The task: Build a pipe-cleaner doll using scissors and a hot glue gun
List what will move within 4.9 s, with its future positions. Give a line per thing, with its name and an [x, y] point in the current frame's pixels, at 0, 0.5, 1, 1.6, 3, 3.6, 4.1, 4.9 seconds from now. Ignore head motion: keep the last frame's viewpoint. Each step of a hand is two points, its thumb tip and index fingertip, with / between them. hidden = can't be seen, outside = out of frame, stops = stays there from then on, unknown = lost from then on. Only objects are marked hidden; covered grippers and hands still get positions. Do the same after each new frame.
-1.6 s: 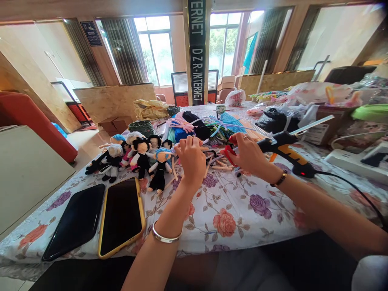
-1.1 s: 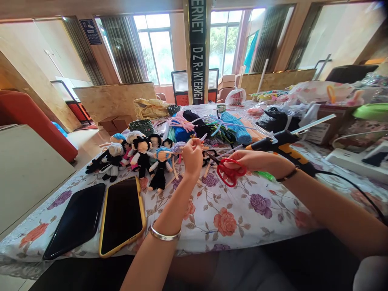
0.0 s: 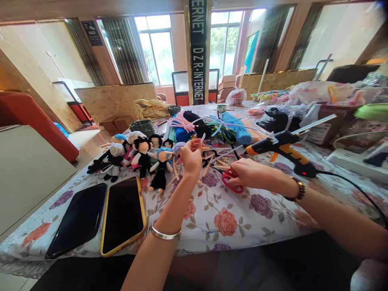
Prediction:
red-handled scissors: [229, 178] [229, 163] [235, 143] [232, 146] [227, 159] stops
short lavender pipe cleaner: [202, 139] [201, 139] [216, 146] [216, 148] [208, 138] stops
left hand: [201, 143]/[202, 141] [199, 141]/[200, 141] [212, 147]/[213, 150] [215, 147]/[214, 146] [206, 135]/[208, 138] [205, 138]/[208, 139] stops
right hand: [228, 181]/[238, 180] [225, 167]/[233, 166] [225, 146]/[230, 144] [222, 150]/[228, 147] [216, 157]/[223, 163] [215, 158]/[223, 164] stops

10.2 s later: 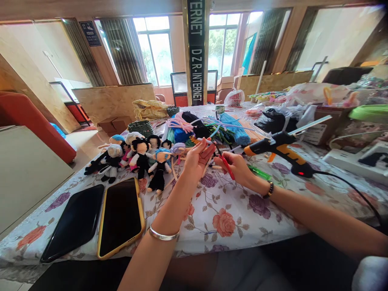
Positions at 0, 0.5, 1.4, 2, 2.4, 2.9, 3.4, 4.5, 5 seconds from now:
red-handled scissors: [224, 162] [224, 162] [226, 161] [226, 163] [225, 162] [228, 156] [234, 152] [226, 159] [226, 160]
short lavender pipe cleaner: [206, 141] [205, 141] [209, 140] [209, 140] [209, 139] [210, 139] [217, 145] [210, 137] [209, 137]
left hand: [205, 140]/[207, 141] [205, 140]/[207, 141] [213, 138]/[209, 140] [211, 138]/[208, 140] [211, 137]/[209, 139] [214, 140]/[211, 140] [220, 147]/[221, 148] [213, 138]/[212, 138] [213, 138]/[211, 139]
right hand: [213, 159]/[225, 166] [212, 159]/[225, 166] [217, 155]/[225, 167] [219, 157]/[227, 172] [217, 156]/[226, 171] [220, 151]/[223, 163] [219, 152]/[225, 153] [216, 157]/[224, 166] [216, 157]/[225, 167]

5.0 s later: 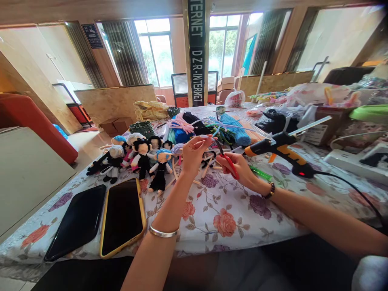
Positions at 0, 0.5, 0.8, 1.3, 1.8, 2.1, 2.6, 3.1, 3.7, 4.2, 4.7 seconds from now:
red-handled scissors: [227, 160] [227, 160] [228, 160] [228, 160] [228, 160] [227, 160] [227, 160] [230, 156] [235, 153] [235, 154] [226, 159]
short lavender pipe cleaner: [210, 137] [211, 138] [212, 138] [211, 138] [211, 138] [210, 137] [210, 137] [208, 140] [218, 143] [218, 143] [212, 138]
left hand: [213, 138]/[212, 139] [214, 138]/[212, 139] [214, 138]/[213, 138] [214, 138]/[213, 137] [214, 138]/[213, 138] [213, 138]/[212, 138] [214, 138]/[213, 138] [217, 142]/[216, 143] [222, 146]/[221, 146] [221, 141]/[220, 145] [211, 136]/[211, 137]
right hand: [216, 158]/[225, 167] [217, 157]/[227, 166] [217, 156]/[228, 166] [217, 157]/[228, 166] [217, 157]/[229, 167] [218, 157]/[228, 167] [218, 156]/[229, 168] [220, 153]/[219, 161] [223, 151]/[224, 157] [223, 151]/[226, 155] [217, 157]/[222, 164]

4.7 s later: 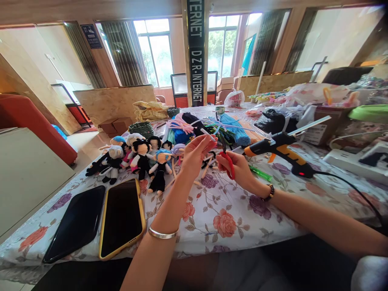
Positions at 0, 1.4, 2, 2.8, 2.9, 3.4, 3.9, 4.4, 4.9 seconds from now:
short lavender pipe cleaner: [212, 138] [209, 138] [209, 138] [208, 138] [208, 138] [208, 138] [208, 139] [209, 138] [199, 140]
left hand: [211, 137]/[210, 138] [212, 138]/[210, 140] [209, 139]/[210, 140] [208, 140]/[210, 140] [208, 140]/[210, 140] [209, 140]/[210, 140] [209, 140]/[210, 141] [210, 141]/[210, 141] [201, 140]/[201, 141]

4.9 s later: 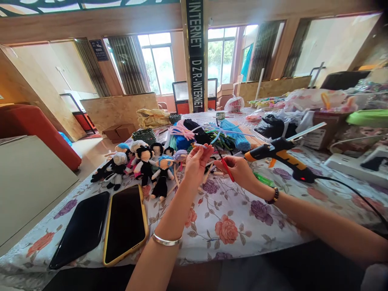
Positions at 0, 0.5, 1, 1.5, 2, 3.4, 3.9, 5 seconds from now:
red-handled scissors: [226, 165] [231, 189] [228, 199] stops
short lavender pipe cleaner: [201, 146] [197, 145] [206, 142] [218, 155] [220, 157] [224, 152] stops
left hand: [202, 147]/[203, 147] [198, 149]/[196, 146] [205, 148]/[202, 148] [220, 153]/[214, 153] [215, 163]/[218, 158] [226, 154]/[224, 158] [225, 152]/[223, 158] [220, 149]/[220, 159]
right hand: [214, 163]/[222, 170] [227, 193]/[238, 192] [217, 183]/[226, 189] [223, 152]/[221, 157] [226, 150]/[224, 155] [228, 146]/[227, 152] [229, 145]/[227, 152] [226, 148]/[225, 151]

